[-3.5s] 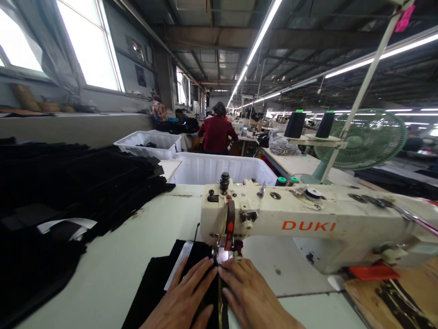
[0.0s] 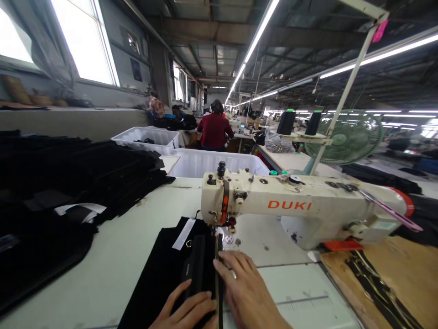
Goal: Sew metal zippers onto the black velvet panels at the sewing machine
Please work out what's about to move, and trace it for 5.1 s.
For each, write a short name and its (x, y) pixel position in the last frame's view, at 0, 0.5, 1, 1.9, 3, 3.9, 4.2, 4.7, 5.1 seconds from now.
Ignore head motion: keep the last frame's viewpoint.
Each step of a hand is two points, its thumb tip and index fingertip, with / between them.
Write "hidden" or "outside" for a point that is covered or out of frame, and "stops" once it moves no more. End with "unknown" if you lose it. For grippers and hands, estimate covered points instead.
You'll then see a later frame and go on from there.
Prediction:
black velvet panel with leather handle: (171, 281) (175, 257) (177, 251) (176, 265) (177, 240) (184, 223) (183, 218) (182, 219) (184, 228)
brass zipper on black tape: (218, 283) (216, 262) (216, 261) (215, 272) (216, 251) (216, 238) (216, 238) (216, 238) (216, 242)
right hand: (228, 284)/(215, 267) (213, 259)/(210, 252) (225, 240)/(221, 233) (225, 239)/(221, 234) (227, 246)/(215, 233) (225, 256)/(211, 248) (226, 255)/(211, 241) (227, 254)/(212, 244) (230, 248)/(215, 244)

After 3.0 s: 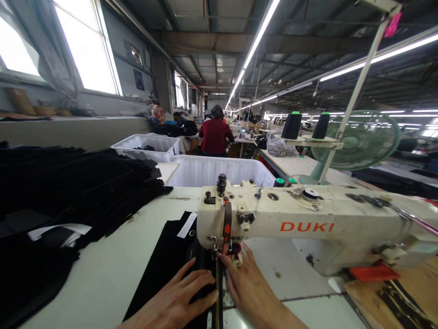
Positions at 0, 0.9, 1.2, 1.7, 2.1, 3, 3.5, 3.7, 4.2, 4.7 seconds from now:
black velvet panel with leather handle: (171, 270) (180, 246) (179, 239) (178, 240) (180, 252) (228, 271) (258, 282) (259, 297) (266, 306) (264, 297)
brass zipper on black tape: (218, 279) (218, 262) (219, 261) (218, 261) (218, 268) (216, 281) (216, 281) (212, 302) (214, 302) (216, 299)
black velvet panel: hidden hidden hidden hidden hidden (65, 207) (62, 270) (95, 281) (168, 306) (168, 296)
left hand: (201, 319)/(226, 294) outside/(222, 271) (207, 328)/(219, 266) (203, 307)/(215, 268) (196, 264)/(201, 245) (92, 193)/(86, 191) (125, 230)/(114, 245) unknown
right hand: (232, 273)/(217, 258) (229, 289)/(212, 278) (230, 287)/(212, 269) (232, 285)/(213, 272) (235, 279)/(217, 274) unknown

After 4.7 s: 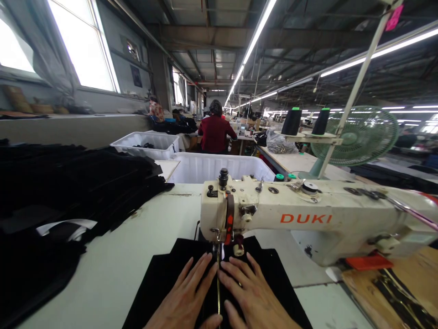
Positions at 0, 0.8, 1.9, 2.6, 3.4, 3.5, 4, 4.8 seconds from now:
black velvet panel with leather handle: (264, 285) (261, 280) (261, 276) (260, 268) (265, 296) (267, 298) (273, 315) (272, 309)
brass zipper on black tape: (218, 288) (219, 285) (219, 282) (220, 278) (219, 289) (219, 292) (221, 308) (221, 303)
black velvet panel: (172, 285) (174, 281) (175, 277) (177, 271) (173, 292) (172, 296) (162, 324) (159, 328)
left hand: (217, 319)/(222, 271) (218, 322)/(224, 270) (204, 293)/(221, 271) (212, 301)/(220, 261) outside/(223, 299) unknown
right hand: (234, 303)/(216, 275) (230, 295)/(218, 271) (226, 290)/(219, 269) (230, 275)/(215, 257) (226, 321)/(218, 295) outside/(218, 325) outside outside

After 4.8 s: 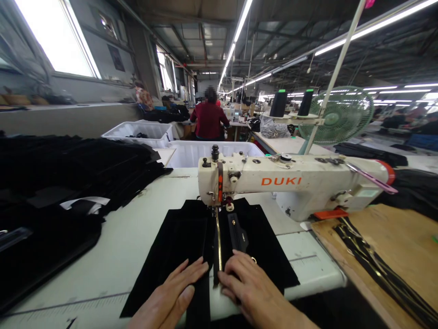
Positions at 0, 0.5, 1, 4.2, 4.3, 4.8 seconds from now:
black velvet panel with leather handle: (255, 242) (255, 240) (255, 236) (248, 214) stops
brass zipper on black tape: (218, 243) (220, 239) (221, 238) (216, 216) stops
black velvet panel: (174, 254) (176, 253) (176, 255) (183, 212) (184, 212) (183, 217)
left hand: (192, 289)/(211, 266) (188, 287)/(204, 258) (200, 295)/(217, 269) (203, 244)/(214, 221) (206, 258)/(216, 244) (210, 250)/(209, 223)
right hand: (225, 287)/(218, 281) (232, 270)/(223, 273) (233, 269)/(225, 274) (219, 228)/(215, 229) (221, 228)/(213, 226) (216, 233)/(212, 230)

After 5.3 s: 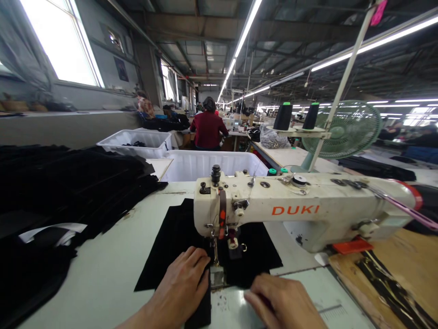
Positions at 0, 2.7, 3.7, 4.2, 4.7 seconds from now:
black velvet panel with leather handle: (252, 249) hidden (252, 241) (250, 238) (250, 238)
black velvet panel: (174, 249) (178, 243) (175, 241) (174, 239) (176, 235)
left hand: (208, 268)/(214, 262) (206, 262)/(215, 263) (202, 266)/(214, 261) (199, 266)/(214, 257) (199, 260)/(214, 252)

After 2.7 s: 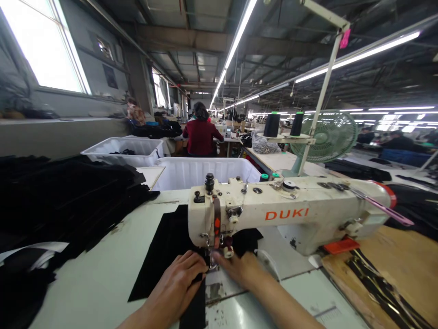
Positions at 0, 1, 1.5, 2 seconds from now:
black velvet panel: (170, 256) (166, 254) (165, 252) (168, 247)
left hand: (200, 275)/(209, 275) (196, 279)/(208, 273) (192, 280)/(208, 268) (192, 273)/(208, 263)

